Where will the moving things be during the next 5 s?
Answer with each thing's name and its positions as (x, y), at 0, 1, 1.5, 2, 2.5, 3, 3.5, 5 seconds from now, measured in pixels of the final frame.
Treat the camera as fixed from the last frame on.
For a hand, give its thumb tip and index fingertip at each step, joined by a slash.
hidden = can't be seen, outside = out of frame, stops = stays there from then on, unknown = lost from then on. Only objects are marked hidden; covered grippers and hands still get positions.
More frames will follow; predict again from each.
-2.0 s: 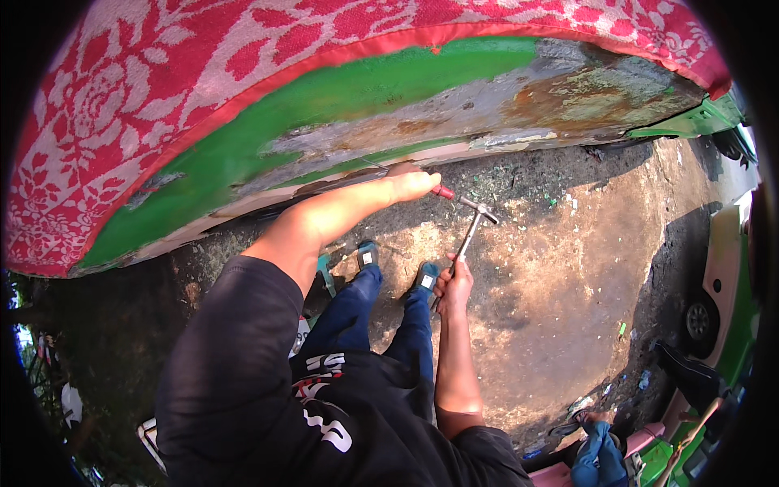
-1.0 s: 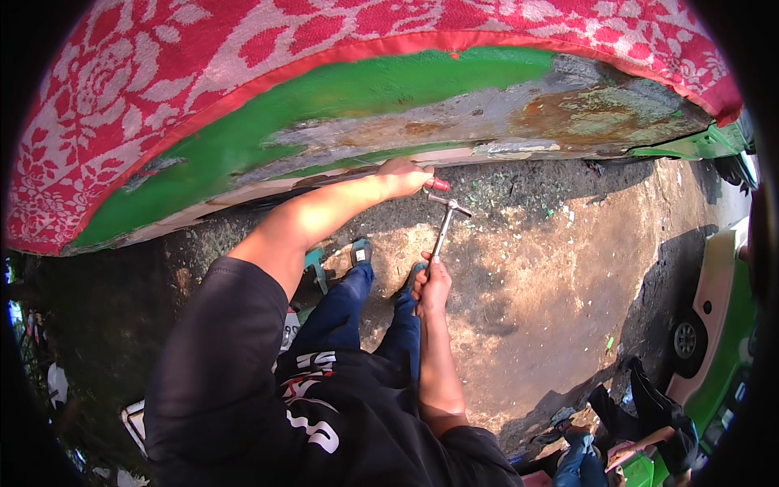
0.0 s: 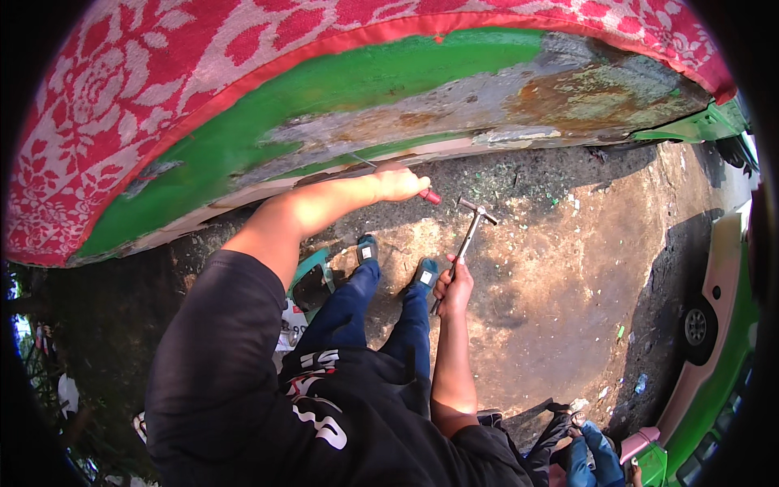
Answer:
metal hammer: (467, 239) (467, 248) (461, 246) (487, 237) (532, 195) (549, 141) (512, 157) (499, 151)
red-handled screwdriver: (414, 187) (416, 196) (420, 190) (431, 183) (438, 160) (405, 166) (378, 236) (369, 184)
left hand: (417, 190)/(416, 187) (418, 198)/(420, 193) (419, 194)/(422, 190) (426, 187)/(430, 182) (440, 171)/(439, 158) (419, 169)/(414, 156) (389, 223)/(377, 223) (378, 181)/(371, 175)
right hand: (463, 259)/(449, 257) (463, 266)/(449, 267) (458, 270)/(443, 269) (474, 256)/(459, 257) (538, 217)/(524, 224) (569, 166)/(561, 177) (542, 179)/(535, 192) (526, 177)/(523, 190)

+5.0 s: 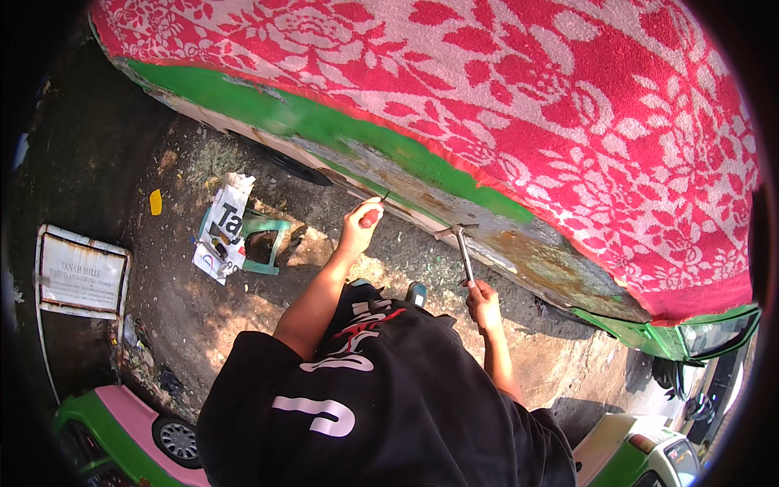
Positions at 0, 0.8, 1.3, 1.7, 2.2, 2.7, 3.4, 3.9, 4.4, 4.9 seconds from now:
metal hammer: (465, 254) (465, 307) (506, 332) (521, 350) (525, 347) (535, 346) (565, 358) (595, 369) (599, 346) (606, 362)
red-handled screwdriver: (372, 213) (408, 230) (478, 261) (504, 290) (492, 289) (516, 290) (560, 268) (575, 262) (583, 262) (567, 255)
left hand: (379, 216)/(378, 209) (413, 234)/(418, 230) (471, 265)/(484, 266) (501, 291)/(511, 294) (488, 298)/(498, 298) (512, 301)/(525, 302) (556, 282)/(568, 278) (574, 275)/(587, 269) (583, 274)/(588, 261) (565, 268)/(575, 257)
right hand: (469, 282)/(462, 288) (450, 331)/(444, 329) (483, 352)/(481, 346) (500, 368)/(499, 360) (503, 365)/(502, 357) (511, 364)/(511, 356) (533, 377)/(532, 366) (561, 386)/(562, 369) (575, 373)/(572, 358) (579, 375)/(577, 360)

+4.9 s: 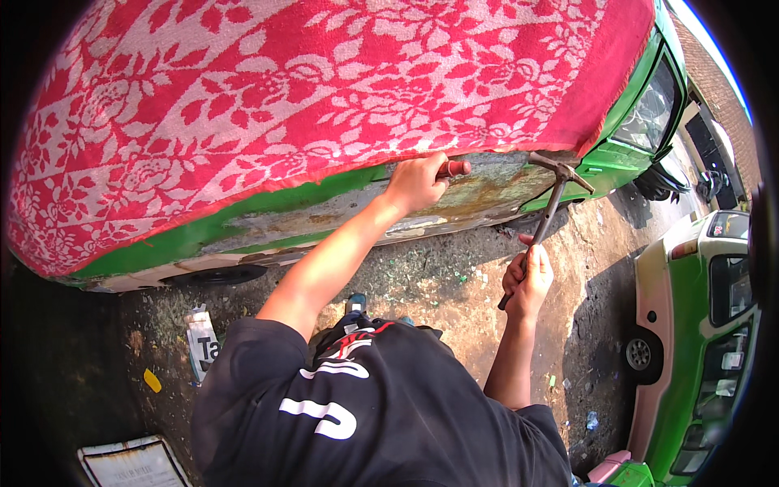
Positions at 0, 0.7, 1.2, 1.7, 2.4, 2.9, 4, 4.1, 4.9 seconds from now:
metal hammer: (547, 215) (544, 277) (572, 253) (575, 244) (551, 247) (544, 252) stops
red-handled screwdriver: (437, 170) (448, 227) (500, 220) (518, 229) (512, 227) stops
left hand: (444, 181)/(445, 166) (452, 231)/(460, 223) (504, 225)/(509, 222) (514, 231)/(523, 228) (509, 232)/(516, 226) (516, 225)/(522, 220) stops
right hand: (532, 246)/(520, 237) (534, 304)/(526, 300) (566, 274)/(558, 272) (572, 262)/(566, 263) (557, 266)/(552, 268) (548, 271)/(543, 271) (544, 267)/(545, 263) stops

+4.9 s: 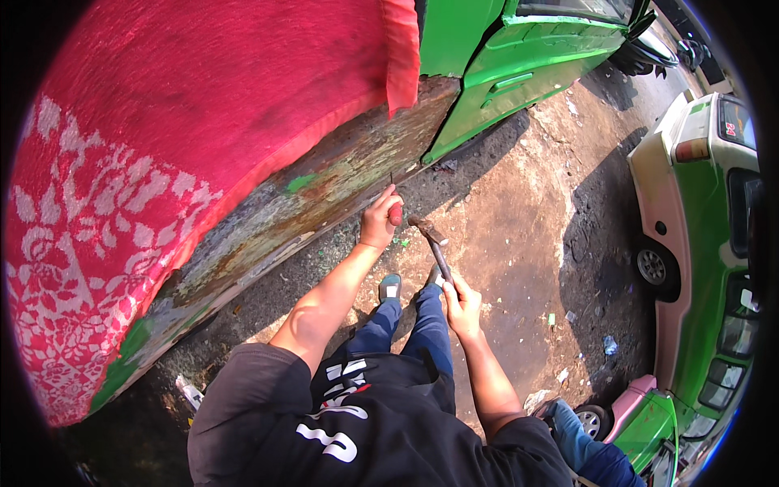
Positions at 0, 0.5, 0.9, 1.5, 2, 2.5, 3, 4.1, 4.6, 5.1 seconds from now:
metal hammer: (438, 254) (443, 254) (447, 247) (439, 257) (411, 257) (413, 262) (410, 246) (404, 249) (407, 258) (447, 237)
red-handled screwdriver: (394, 208) (401, 202) (395, 208) (385, 213) (385, 204) (383, 200) (383, 197) (380, 203) (377, 206) (347, 247)
left hand: (394, 208)/(399, 200) (401, 204)/(404, 194) (395, 211)/(399, 202) (386, 213)/(390, 205) (386, 209)/(389, 196) (386, 203)/(389, 193) (382, 203)/(388, 191) (383, 203)/(386, 197) (382, 203)/(384, 198) (355, 245)/(353, 241)
right hand: (445, 285)/(447, 273) (447, 283)/(450, 272) (450, 276)/(452, 267) (446, 285)/(448, 274) (429, 281)/(430, 271) (424, 281)/(427, 270) (422, 274)/(426, 265) (423, 278)/(426, 270) (426, 283)/(429, 273) (460, 270)/(462, 258)

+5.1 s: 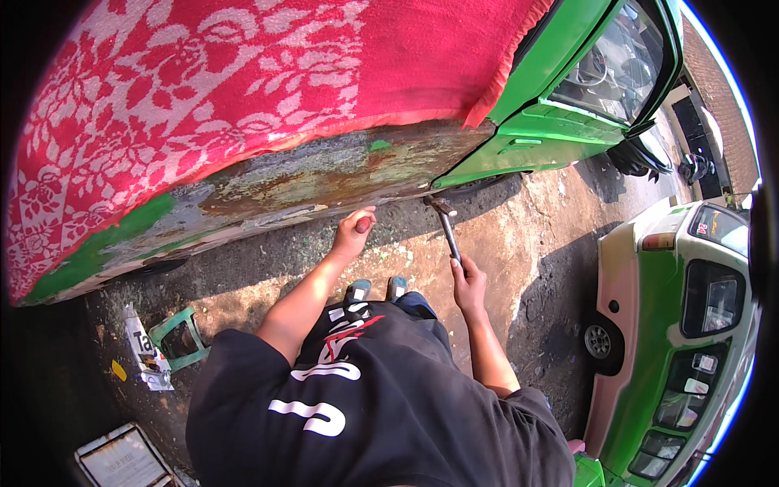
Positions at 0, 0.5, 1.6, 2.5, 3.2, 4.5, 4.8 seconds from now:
metal hammer: (449, 235) (425, 226) (254, 247) (173, 246) (162, 270) (154, 271) (152, 273)
red-handled screwdriver: (364, 222) (307, 259) (191, 288) (155, 290) (153, 284) (138, 288) (135, 287)
left hand: (371, 222)/(372, 218) (316, 254)/(314, 251) (198, 280)/(194, 279) (162, 284)/(155, 285) (160, 280)/(150, 276) (143, 289)/(136, 285) (139, 288)/(133, 286)
right hand: (452, 261)/(454, 256) (436, 250)/(433, 247) (269, 274)/(270, 270) (184, 265)/(191, 259) (170, 294)/(177, 291) (161, 292)/(168, 285) (158, 293)/(166, 286)

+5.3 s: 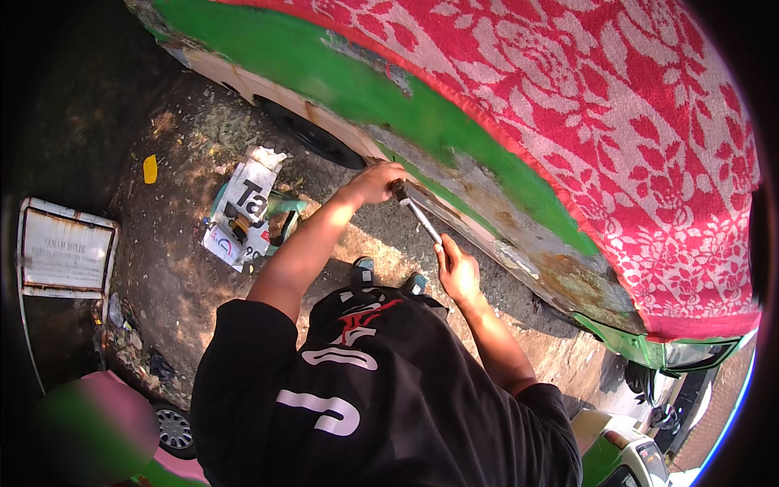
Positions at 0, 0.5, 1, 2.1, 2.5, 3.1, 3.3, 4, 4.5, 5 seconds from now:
metal hammer: (421, 218) (456, 238) (472, 241) (477, 233) (461, 244) (435, 235) (423, 229) (464, 255) (460, 254) (457, 253)
red-handled screwdriver: (389, 185) (389, 200) (397, 197) (416, 206) (416, 203) (412, 193) (417, 194) (408, 202) (401, 193) (401, 188)
left hand: (394, 190)/(400, 182) (387, 204)/(392, 199) (399, 202)/(403, 196) (414, 207)/(426, 198) (421, 199)/(430, 197) (418, 196)/(423, 192) (421, 199)/(427, 195) (410, 207)/(419, 197) (415, 198)/(414, 192) (418, 188)/(417, 186)
right hand: (439, 251)/(443, 239) (461, 268)/(465, 260) (479, 272)/(481, 263) (477, 261)/(479, 255) (458, 275)/(462, 270) (438, 267)/(445, 260) (434, 262)/(441, 252) (462, 281)/(469, 276) (460, 282)/(466, 276) (458, 281)/(461, 277)

